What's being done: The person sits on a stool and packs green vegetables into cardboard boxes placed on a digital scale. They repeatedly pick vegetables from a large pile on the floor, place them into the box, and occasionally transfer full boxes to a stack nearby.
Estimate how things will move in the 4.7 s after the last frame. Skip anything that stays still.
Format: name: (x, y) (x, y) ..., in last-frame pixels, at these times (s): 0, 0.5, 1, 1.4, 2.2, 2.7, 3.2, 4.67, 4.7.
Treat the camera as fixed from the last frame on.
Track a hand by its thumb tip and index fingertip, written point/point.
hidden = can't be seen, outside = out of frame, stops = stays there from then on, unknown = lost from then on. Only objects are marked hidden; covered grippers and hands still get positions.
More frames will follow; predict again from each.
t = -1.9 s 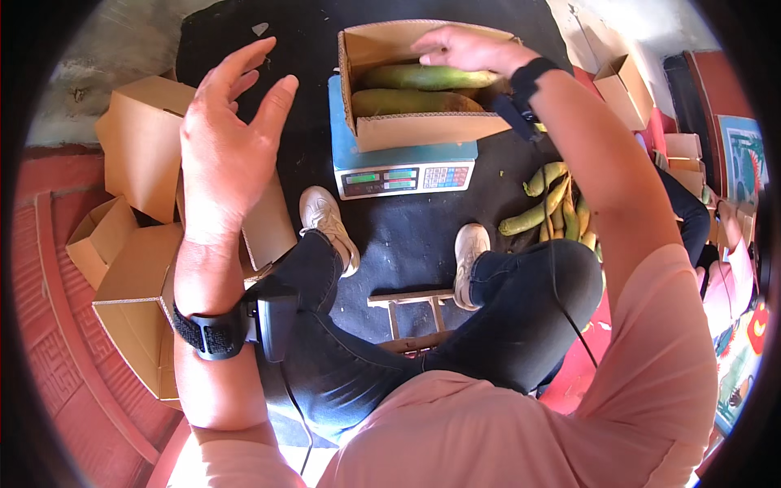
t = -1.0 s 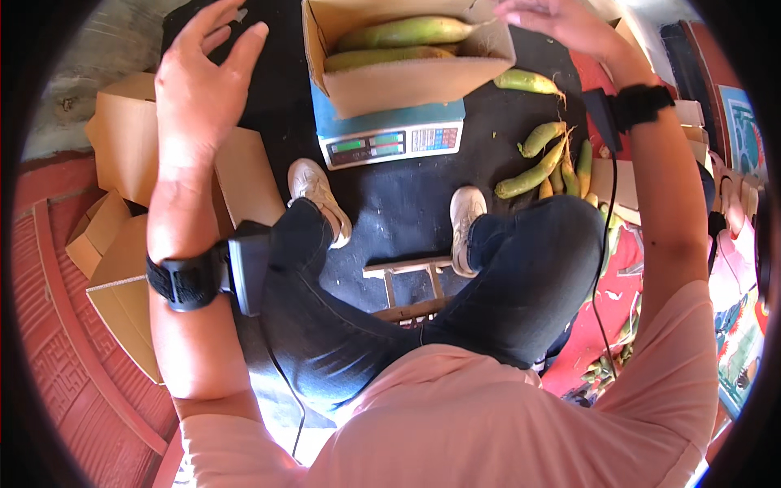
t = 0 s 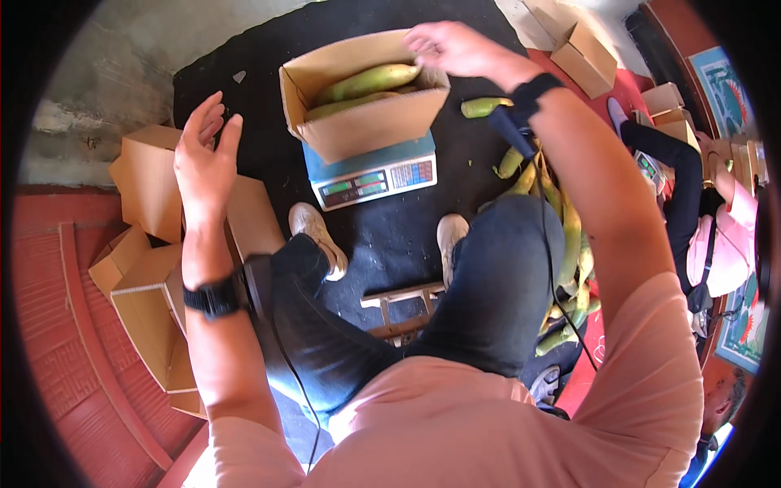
slender green radish: (370, 82) (369, 67) (548, 189) (539, 201) (501, 134) stops
tapered green radish with yellow tip: (511, 160) (511, 160) (511, 160) (511, 160) (523, 150) (504, 55) (349, 82) (365, 84) (365, 84)
left hand: (233, 117)/(219, 95) (211, 122)/(201, 95) (240, 117)/(229, 91) (226, 123)/(217, 103) (233, 115)/(220, 95) (220, 124)/(205, 100) (208, 126)/(189, 102) (234, 129)/(221, 102) (235, 129)/(222, 103)
right hand: (420, 59)/(404, 41) (406, 50)/(389, 43) (549, 222)/(558, 199) (554, 217)/(554, 198) (525, 163)/(519, 158) (519, 88)/(518, 62) (377, 92)/(365, 66) (478, 58)/(474, 47) (484, 57)/(482, 49)

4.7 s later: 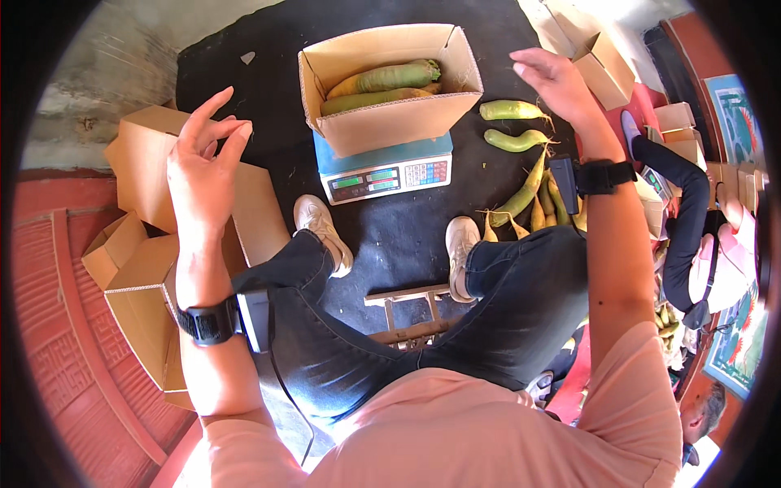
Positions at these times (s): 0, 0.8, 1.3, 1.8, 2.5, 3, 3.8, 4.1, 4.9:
tapered green radish with yellow tip: (388, 79) (388, 79) (388, 79) (388, 79) (467, 40) (509, 180) (498, 176) stops
large thick green and yellow radish: hidden hidden hidden hidden (571, 239) (571, 239) (571, 239) (569, 241) (552, 235)
left hand: (246, 125)/(231, 94) (227, 129)/(229, 104) (240, 117)/(237, 116) (269, 116)/(254, 73) (226, 96)/(217, 65) (241, 108)/(231, 76) (260, 98)/(257, 71) (262, 93)/(259, 69) (273, 93)/(269, 66)
right hand: (516, 65)/(513, 56) (579, 104)/(579, 93) (565, 103)/(562, 92) (408, 74)/(403, 51) (485, 54)/(473, 31) (504, 178)/(514, 189) (547, 244)/(552, 235) (578, 220)/(592, 211) (520, 312)/(523, 294)

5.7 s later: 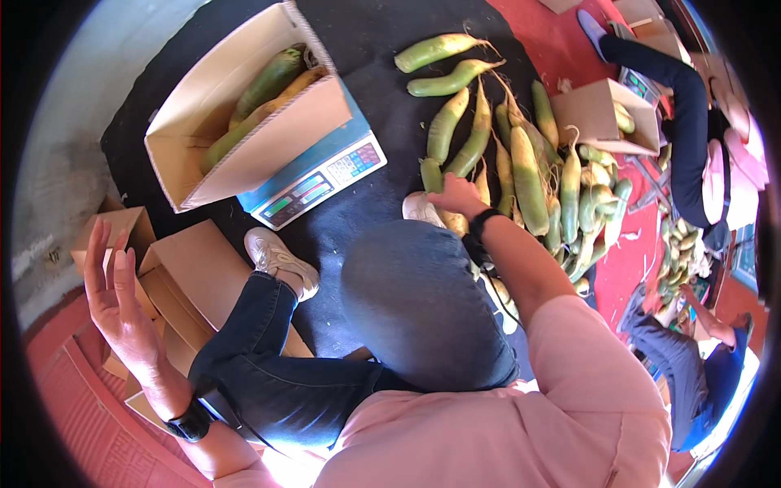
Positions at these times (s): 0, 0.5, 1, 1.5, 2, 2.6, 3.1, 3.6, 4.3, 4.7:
plump green radish with pale tip: (441, 195) (432, 24) (213, 101) (224, 117) (189, 108) (229, 83) (236, 116) (234, 106) stops
left hand: (116, 255)/(99, 225) (111, 273)/(88, 243) (99, 278)/(80, 245) unknown
right hand: (428, 199)/(450, 182) (443, 29)/outside (215, 78)/(224, 61) (225, 126)/(246, 100) (201, 104)/(187, 96) (208, 90)/(209, 86) (263, 97)/(243, 92) (253, 79)/(248, 74) (362, 23)/(394, 29) (407, 9)/(412, 17)

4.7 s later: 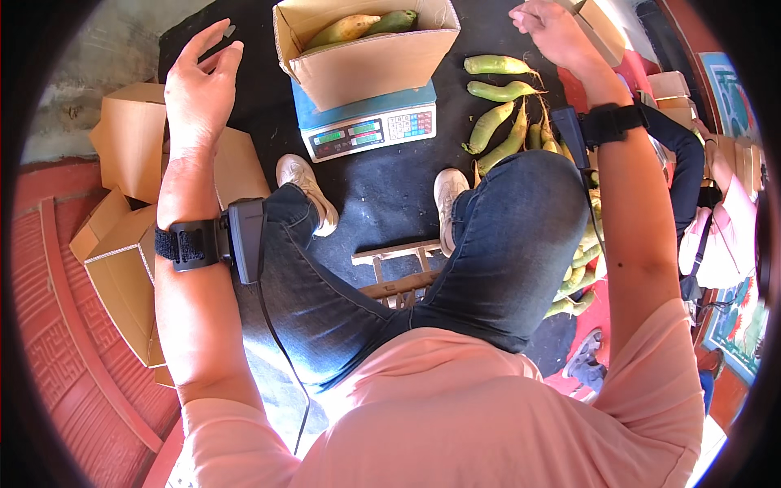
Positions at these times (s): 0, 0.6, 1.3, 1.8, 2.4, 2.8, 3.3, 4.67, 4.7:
left hand: (235, 43)/(225, 23) (242, 43)/(231, 20) (238, 38)/(237, 16) (264, 37)/(266, 10) (272, 36)/(270, 14) (256, 47)/(252, 26) (270, 38)/(265, 16) (386, 194)/(364, 163) (385, 192)/(363, 162)
right hand: (525, 16)/(523, 22) (515, 28)/(510, 23) (541, 237)/(538, 235) (570, 247)/(575, 238) (592, 235)/(588, 241) (624, 201)/(638, 198) (612, 208)/(625, 201) (573, 285)/(592, 276) (570, 287)/(589, 279)

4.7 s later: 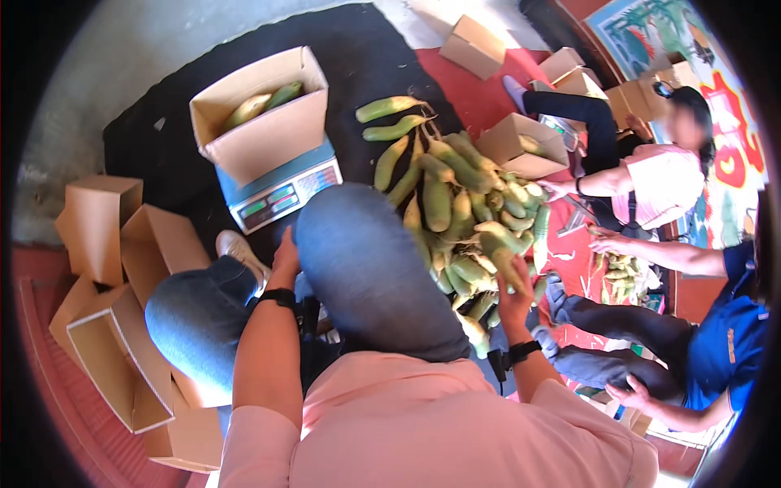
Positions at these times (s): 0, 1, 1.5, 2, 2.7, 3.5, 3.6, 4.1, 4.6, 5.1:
long green and yellow radish: (503, 260) (484, 307) (483, 308) (488, 256) (460, 186) (466, 191) stops
left hand: (311, 244)/(288, 223) (302, 240)/(286, 223) (308, 243)/(292, 225) (295, 245)/(282, 224) (293, 268)/(287, 258) (311, 263)/(304, 252) (311, 264)/(305, 253) (312, 256)/(306, 244) (306, 242)/(286, 215) (303, 240)/(286, 211)
right hand: (500, 275)/(514, 260) (460, 312)/(471, 297) (457, 312)/(466, 296) (484, 274)/(496, 257) (498, 210)/(494, 214) (454, 220)/(456, 210) (446, 225)/(447, 216) (439, 256)/(436, 247) (442, 260)/(441, 254) (444, 277)/(441, 272)

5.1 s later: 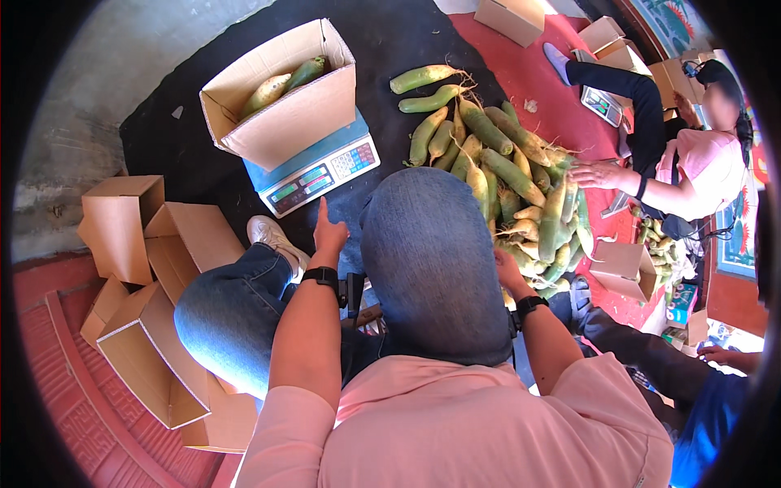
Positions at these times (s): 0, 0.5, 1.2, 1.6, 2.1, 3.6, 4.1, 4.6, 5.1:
left hand: (339, 225)/(319, 194) (345, 224)/(323, 195) (329, 230)/(315, 204) (330, 228)/(316, 202) (329, 231)/(316, 207) (306, 223)/(305, 200) (259, 207)/(257, 167) (295, 249)/(284, 232) (301, 251)/(284, 244)
right hand: (487, 261)/(484, 255) (496, 275)/(493, 269) (484, 276)/(483, 271) (480, 280)/(480, 274) (494, 261)/(498, 251) (466, 246)/(463, 236) (288, 78)/(290, 71) (279, 76)/(277, 68) (404, 86)/(400, 72)

